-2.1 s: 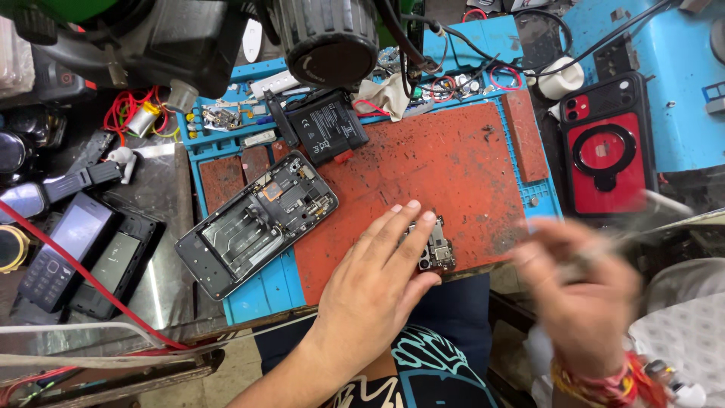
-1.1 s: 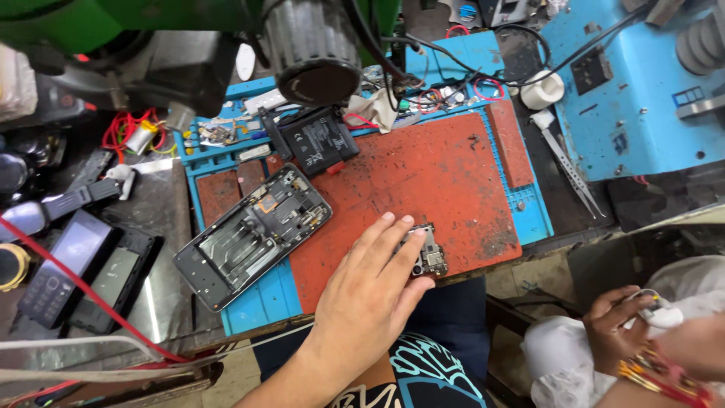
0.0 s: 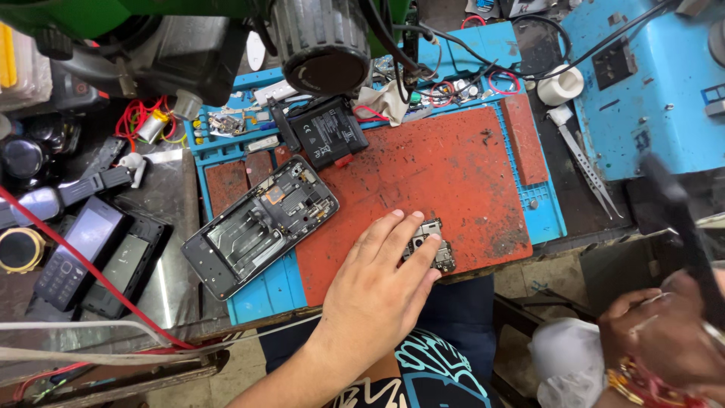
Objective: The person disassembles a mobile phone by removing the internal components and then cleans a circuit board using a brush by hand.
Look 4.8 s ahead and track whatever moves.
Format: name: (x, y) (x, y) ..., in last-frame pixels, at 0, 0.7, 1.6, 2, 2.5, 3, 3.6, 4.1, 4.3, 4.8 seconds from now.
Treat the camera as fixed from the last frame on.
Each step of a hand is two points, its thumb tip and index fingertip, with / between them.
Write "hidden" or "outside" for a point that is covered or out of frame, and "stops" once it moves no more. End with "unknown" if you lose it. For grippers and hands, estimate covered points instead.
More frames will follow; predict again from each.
white toothbrush: hidden (701, 209) (657, 100) (653, 215) (478, 293) (485, 270) (456, 292) (432, 298) stops
smartphone in red and black case: (683, 221) (577, 174) stops
red rubber band: hidden hidden (575, 141) (580, 179) stops
left hand: (435, 277)/(433, 237) (435, 282)/(433, 239) (432, 283)/(430, 241) (432, 282)/(427, 225) (434, 282)/(429, 225) (435, 281)/(433, 228) (424, 288)/(434, 227) (430, 275)/(432, 230) stops
right hand: (657, 284)/(667, 276) (629, 185)/(655, 171) (582, 142)/(597, 134) (571, 222)/(569, 201) (440, 310)/(438, 257) (441, 295)/(434, 256) (433, 299)/(439, 250) (419, 309)/(424, 255) stops

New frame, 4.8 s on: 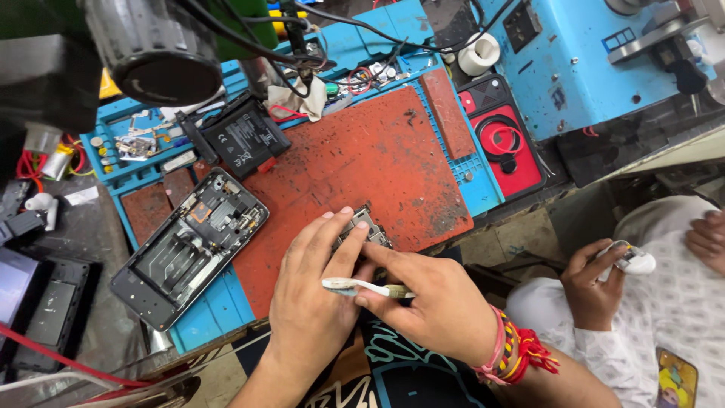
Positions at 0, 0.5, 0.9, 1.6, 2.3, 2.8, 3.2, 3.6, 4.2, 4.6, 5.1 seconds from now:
white toothbrush: (370, 288) (370, 286) (479, 252) (424, 288) (592, 183) (609, 183) (644, 219) (657, 257) (444, 275) (443, 308) (420, 347)
smartphone in red and black case: (501, 138) (501, 138) (501, 138) (501, 138) (499, 137) (503, 136) (542, 121) (559, 118) (430, 145) stops
phone circuit board: (365, 231) (366, 231) (359, 236) (357, 236) (356, 234) (357, 236) (358, 237) (356, 236) (353, 235) stops
left hand: (369, 266)/(360, 222) (368, 266)/(361, 225) (370, 264)/(361, 236) (370, 261)/(356, 239) (369, 260)/(355, 239) (368, 261)/(356, 239) (370, 261)/(356, 239) (369, 262)/(355, 239) (366, 264)/(353, 239) stops
right hand: (362, 300)/(362, 247) (365, 302)/(363, 246) (441, 267)/(442, 235) (407, 287)/(403, 264) (531, 183)/(545, 167) (541, 177)/(551, 163) (587, 172)/(607, 163) (597, 185)/(624, 179) (422, 232)/(431, 213) (423, 266)/(426, 251) (405, 307)/(406, 292)

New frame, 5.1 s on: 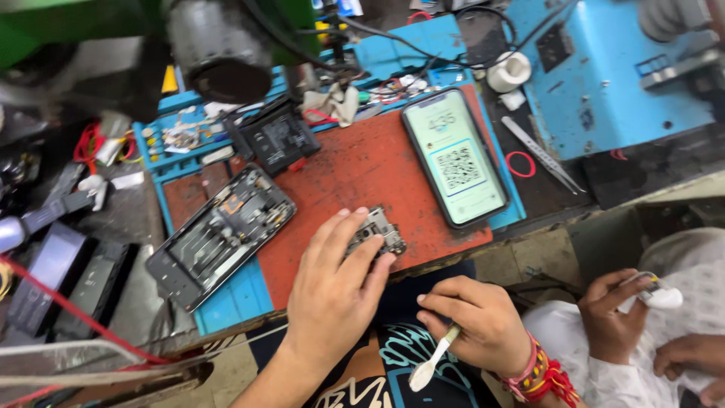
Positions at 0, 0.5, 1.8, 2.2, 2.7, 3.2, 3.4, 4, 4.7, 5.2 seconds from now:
white toothbrush: (439, 350) hidden (427, 293) (432, 272) (448, 280) (411, 310) (414, 302) (408, 276) (425, 275) (404, 293)
phone circuit board: (377, 233) (386, 231) (379, 234) (382, 233) (396, 234) (396, 237) (398, 237) (390, 231) (387, 239) (379, 236)
left hand: (389, 260)/(376, 238) (396, 258)/(386, 236) (392, 266)/(378, 242) (395, 277)/(380, 242) (376, 275)/(387, 239) (378, 266)/(382, 234) (377, 267)/(381, 234) (365, 273)/(372, 248) (361, 279)/(362, 244) (364, 267)/(364, 239)

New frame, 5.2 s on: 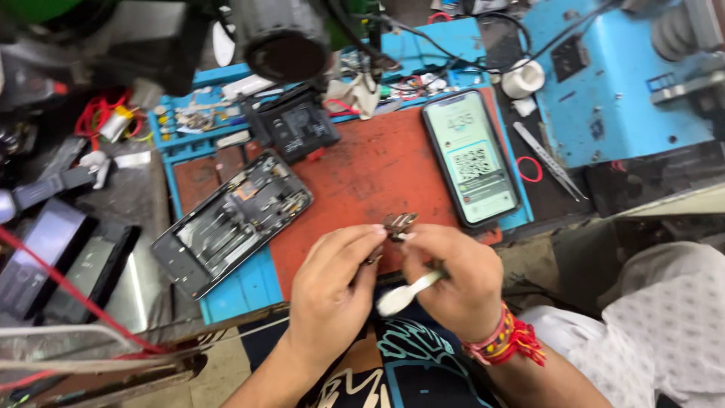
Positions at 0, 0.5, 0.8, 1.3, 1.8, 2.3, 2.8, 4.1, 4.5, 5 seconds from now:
white toothbrush: (416, 289) (410, 292) (416, 299) (434, 355) (530, 283) hidden hidden hidden (611, 269) (656, 258)
phone circuit board: (393, 230) (403, 228) (397, 224) (382, 223) (388, 217) (396, 213) (398, 216) (404, 223) stops
thin black sheet: (643, 178) (643, 178) (643, 178) (643, 178) (643, 178) (643, 178) (643, 178) (643, 178) (643, 178) (657, 187)
left hand: (375, 260)/(380, 232) (388, 258)/(391, 234) (392, 255)/(388, 231) (384, 240)/(378, 228) (387, 237)/(382, 228) (391, 241)/(396, 227) (385, 248)/(403, 227) (406, 251)/(406, 230) (410, 266)/(409, 231) (408, 265)/(408, 229)
right hand: (410, 249)/(417, 233) (407, 250)/(418, 234) (410, 257)/(414, 230) (417, 307)/(420, 291) (493, 270)/(487, 272) (463, 263)/(467, 262) (471, 267)/(475, 264) (470, 256)/(468, 254) (618, 247)/(606, 246) (680, 201)/(682, 207)

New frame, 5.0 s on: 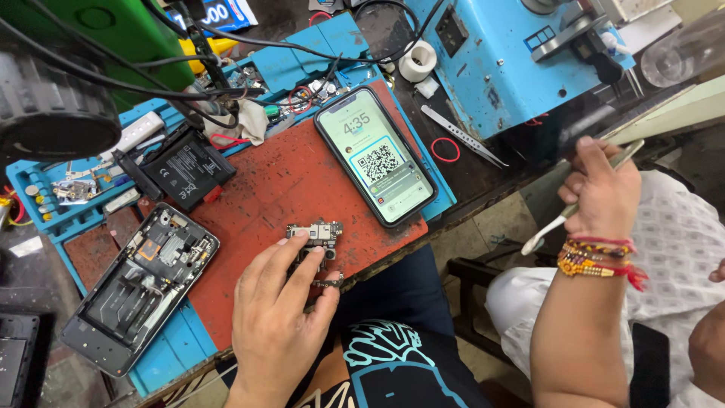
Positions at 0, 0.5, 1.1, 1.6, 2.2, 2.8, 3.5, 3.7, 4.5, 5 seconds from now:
white toothbrush: (581, 199) (648, 207) (584, 197) (500, 243) (381, 271) (398, 306) (401, 300) (389, 296) (345, 265) (353, 254)
phone circuit board: (314, 243) (314, 243) (306, 251) (310, 261) (303, 263) (298, 260) (278, 266) (254, 264) (264, 267) (274, 272)
small phone camera module: hidden hidden hidden hidden hidden hidden (289, 288) (279, 285) (304, 264) (304, 243)
thin black sheet: (566, 130) (655, 121) (561, 136) (550, 134) stops
left hand: (330, 284)/(317, 250) (330, 282)/(318, 250) (340, 294)/(308, 260) (338, 304)/(311, 270) (327, 314)/(297, 279) (317, 314)/(291, 275) (314, 314)/(273, 278) (297, 306)/(244, 281) (303, 312)/(256, 288) (304, 322)/(286, 313)
right hand: (585, 140)/(589, 145) (673, 147)/(708, 138) (563, 153)/(577, 153) (456, 244)/(461, 227) (342, 281)/(334, 259) (349, 291)/(329, 259) (362, 284)/(350, 266) (341, 298)/(337, 269) (316, 267)/(328, 266) (322, 260)/(327, 243)

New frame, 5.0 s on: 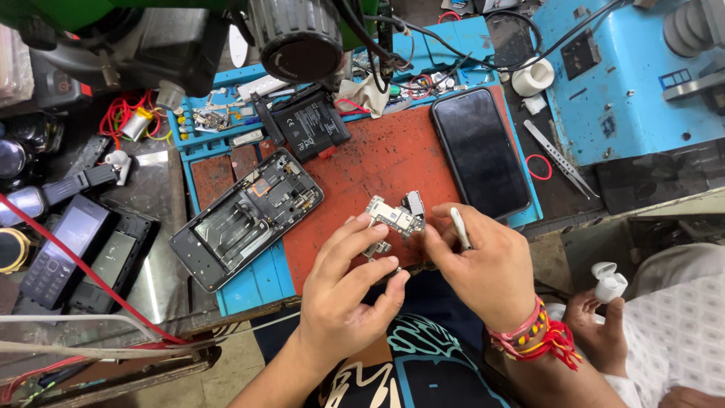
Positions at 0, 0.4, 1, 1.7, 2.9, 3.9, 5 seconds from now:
white toothbrush: (460, 230) (465, 235) (488, 258) (474, 256) (472, 254) (418, 175) (424, 187)
phone circuit board: (389, 223) (372, 223) (370, 220) (373, 220) (373, 220) (374, 217) (379, 215)
left hand: (402, 277)/(392, 263) (393, 270)/(388, 256) (391, 264)/(396, 244) stops
right hand: (428, 227)/(435, 213) (437, 228)/(449, 210) (465, 247)/(474, 229) (457, 246)/(464, 232) (454, 247)/(462, 230) (422, 212)/(420, 161) (419, 350)/(406, 332)

